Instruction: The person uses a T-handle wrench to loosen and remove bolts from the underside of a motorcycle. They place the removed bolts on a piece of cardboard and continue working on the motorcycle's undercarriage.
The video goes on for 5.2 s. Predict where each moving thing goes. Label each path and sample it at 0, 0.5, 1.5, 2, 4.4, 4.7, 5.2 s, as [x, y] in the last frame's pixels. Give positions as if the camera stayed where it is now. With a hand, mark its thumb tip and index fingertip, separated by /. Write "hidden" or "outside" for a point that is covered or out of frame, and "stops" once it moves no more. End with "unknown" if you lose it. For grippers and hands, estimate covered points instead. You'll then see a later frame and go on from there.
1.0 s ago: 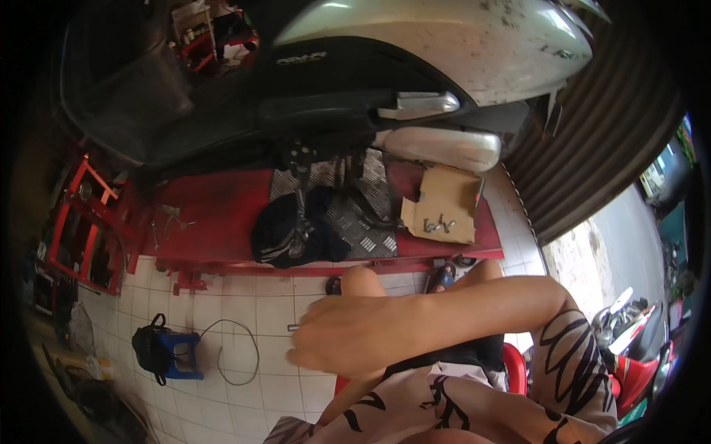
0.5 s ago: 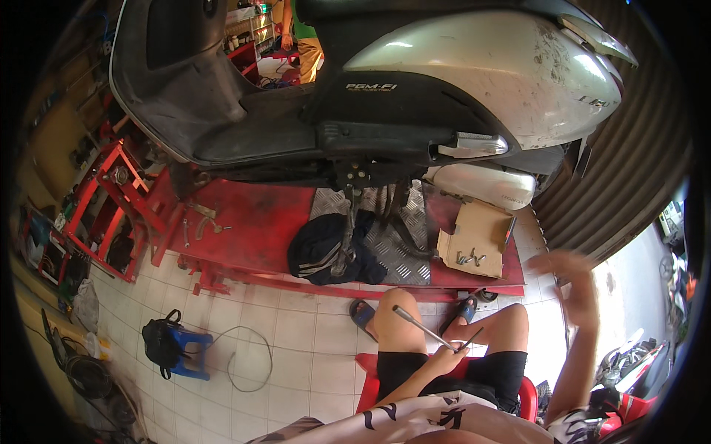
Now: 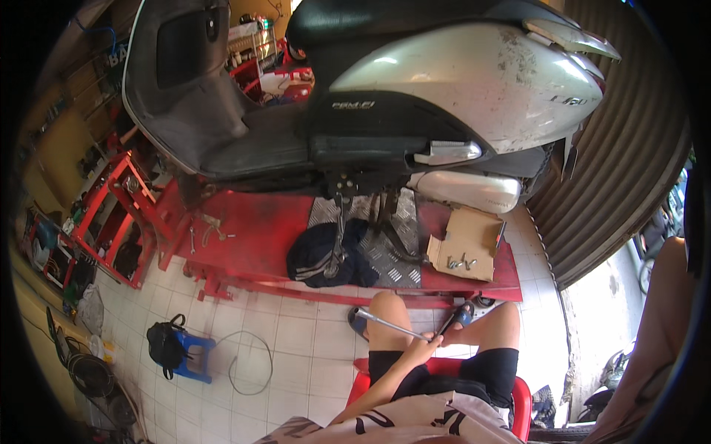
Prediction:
metal T-handle wrench: [398, 327] [391, 331] [453, 298] [550, 170] hidden hidden hidden
left hand: [445, 337]/[440, 346] [438, 341]/[431, 348] [481, 306]/[477, 310] [501, 262]/[481, 260] unknown
right hand: [587, 288]/[587, 280] [656, 245]/[654, 236] [504, 264]/[486, 260] [566, 178]/[560, 192] unknown

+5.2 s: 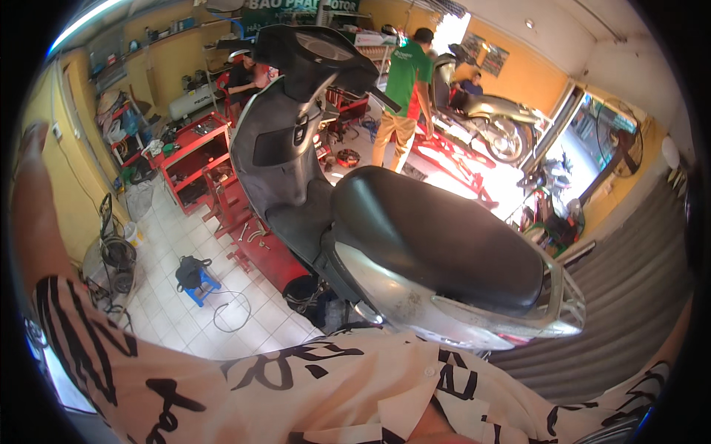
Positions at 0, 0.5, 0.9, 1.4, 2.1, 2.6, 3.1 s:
metal T-handle wrench: hidden hidden hidden [423, 417] [381, 404] [411, 395] [431, 370]
left hand: [68, 112]/[61, 110] [178, 343]/[172, 341] [153, 282]/[152, 286] [286, 379]/[287, 379] [250, 361]/[249, 363] [338, 362]/[340, 359] [383, 383]/[385, 379]

